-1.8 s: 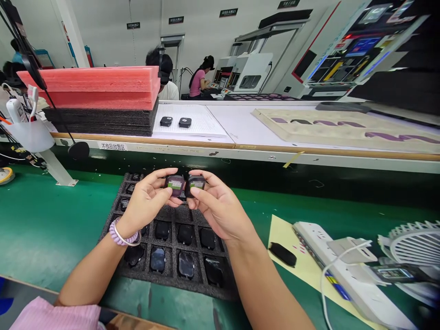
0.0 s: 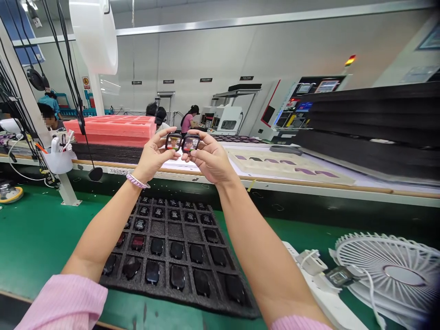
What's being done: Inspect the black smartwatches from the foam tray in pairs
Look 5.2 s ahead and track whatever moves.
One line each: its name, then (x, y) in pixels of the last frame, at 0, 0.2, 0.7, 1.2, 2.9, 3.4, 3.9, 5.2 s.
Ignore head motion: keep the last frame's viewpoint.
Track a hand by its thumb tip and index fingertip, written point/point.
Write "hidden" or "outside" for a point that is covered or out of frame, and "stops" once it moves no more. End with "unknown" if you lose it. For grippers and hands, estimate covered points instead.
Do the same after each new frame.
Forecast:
black smartwatch: (174, 142) (174, 142) (174, 142) (172, 144) (163, 178) (156, 182) (150, 184) (158, 224)
black smartwatch: (190, 144) (190, 143) (190, 144) (188, 146) (189, 182) (201, 188) (213, 194) (175, 228)
left hand: (178, 154)/(175, 129) (178, 154)/(175, 129) (178, 155)/(174, 130) (179, 155)/(173, 132) (161, 181)/(160, 166) unknown
right hand: (189, 154)/(189, 134) (189, 154)/(189, 133) (187, 154)/(188, 134) (185, 154)/(186, 136) (198, 180)/(192, 170) unknown

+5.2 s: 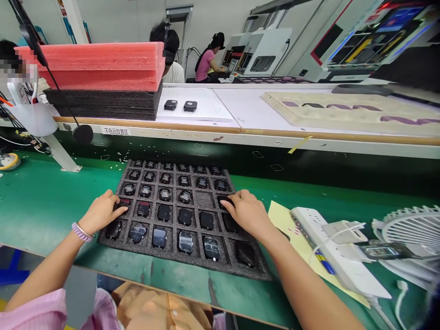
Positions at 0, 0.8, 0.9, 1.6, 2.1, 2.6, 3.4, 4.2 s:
black smartwatch: (124, 203) (167, 159) (168, 159) (165, 170) stops
black smartwatch: (224, 202) (189, 163) (191, 163) (193, 171) (190, 171) (195, 170) (194, 173) (193, 175)
left hand: (125, 206)/(118, 205) (181, 164)/(174, 157) (180, 168)/(175, 153) (172, 174)/(169, 155) (166, 171)/(166, 155) (171, 172)/(167, 156) (170, 175)/(170, 159) (170, 174)/(169, 159)
right hand: (224, 199)/(227, 200) (196, 163)/(186, 151) (197, 165)/(188, 148) (198, 173)/(190, 155) (196, 171)/(189, 156) (203, 168)/(193, 153) (203, 172)/(194, 159) (202, 173)/(193, 161)

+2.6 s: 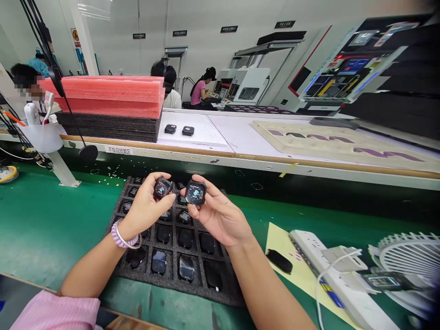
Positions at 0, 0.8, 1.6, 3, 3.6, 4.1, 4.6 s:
black smartwatch: (162, 188) (164, 190) (163, 190) (166, 183) (175, 187) (169, 185) (165, 186)
left hand: (173, 194)/(169, 177) (172, 197)/(172, 181) (173, 196)/(171, 181) (172, 184)/(166, 171) (177, 188)/(175, 172) (178, 194)/(173, 176) (174, 193)/(173, 175)
right hand: (204, 193)/(194, 177) (204, 198)/(195, 183) (204, 198)/(194, 185) (195, 190)/(187, 179) (195, 195)/(190, 179) (195, 193)/(188, 179) (193, 199)/(189, 184)

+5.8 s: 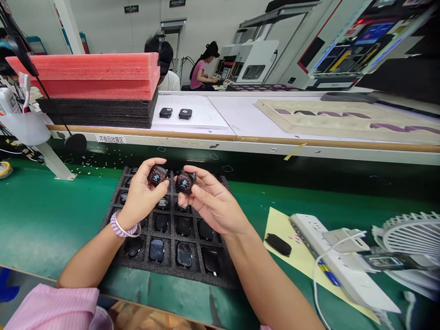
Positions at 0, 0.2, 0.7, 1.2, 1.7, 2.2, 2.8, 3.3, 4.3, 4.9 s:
black smartwatch: (157, 176) (157, 176) (159, 177) (160, 177) (161, 178) (162, 177) (169, 177) (171, 181) (172, 182) (174, 182)
black smartwatch: (184, 182) (184, 183) (185, 183) (184, 185) (183, 186) (183, 185) (192, 180) stops
left hand: (168, 181)/(165, 162) (168, 182)/(166, 164) (169, 182)/(167, 164) (170, 182)/(167, 164) (170, 183)/(168, 165) (172, 183)/(169, 164) (170, 176)/(169, 163) (171, 182)/(171, 170) (172, 189)/(172, 171) (172, 182)/(176, 172)

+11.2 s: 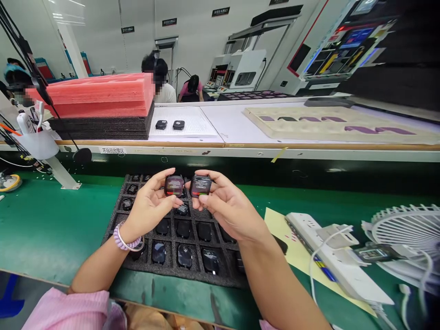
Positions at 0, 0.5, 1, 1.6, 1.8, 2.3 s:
black smartwatch: (175, 186) (179, 191) (181, 144) (182, 102) (178, 102) (173, 105)
black smartwatch: (201, 186) (201, 189) (207, 142) (218, 95) (212, 95) (204, 102)
left hand: (180, 196)/(175, 171) (181, 193)/(181, 178) (176, 144)/(184, 125) (191, 120)/(185, 75) (188, 120)/(181, 75) (187, 122)/(175, 82)
right hand: (196, 194)/(196, 174) (194, 192)/(193, 178) (214, 137)/(204, 127) (211, 115)/(212, 72) (211, 116)/(208, 73) (201, 121)/(202, 80)

